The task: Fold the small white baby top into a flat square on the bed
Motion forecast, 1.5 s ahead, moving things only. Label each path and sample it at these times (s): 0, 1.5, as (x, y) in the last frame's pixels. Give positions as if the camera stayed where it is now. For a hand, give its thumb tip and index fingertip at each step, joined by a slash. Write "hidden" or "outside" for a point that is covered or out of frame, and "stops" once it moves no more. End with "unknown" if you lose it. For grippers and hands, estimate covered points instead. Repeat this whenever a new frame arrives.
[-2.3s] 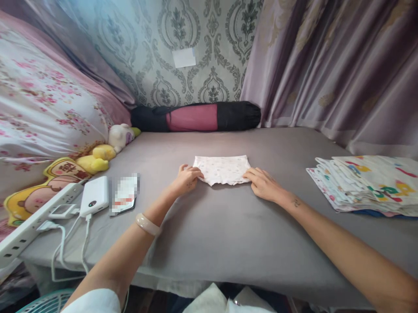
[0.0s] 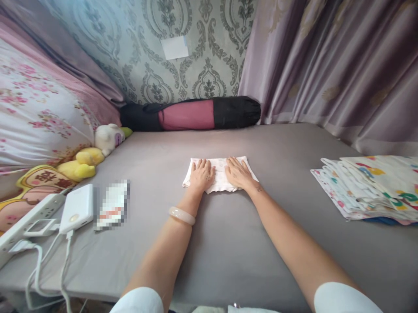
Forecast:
left hand: (213, 167)/(210, 162) (187, 171)/(188, 168)
right hand: (228, 167)/(228, 159) (216, 166)/(221, 159)

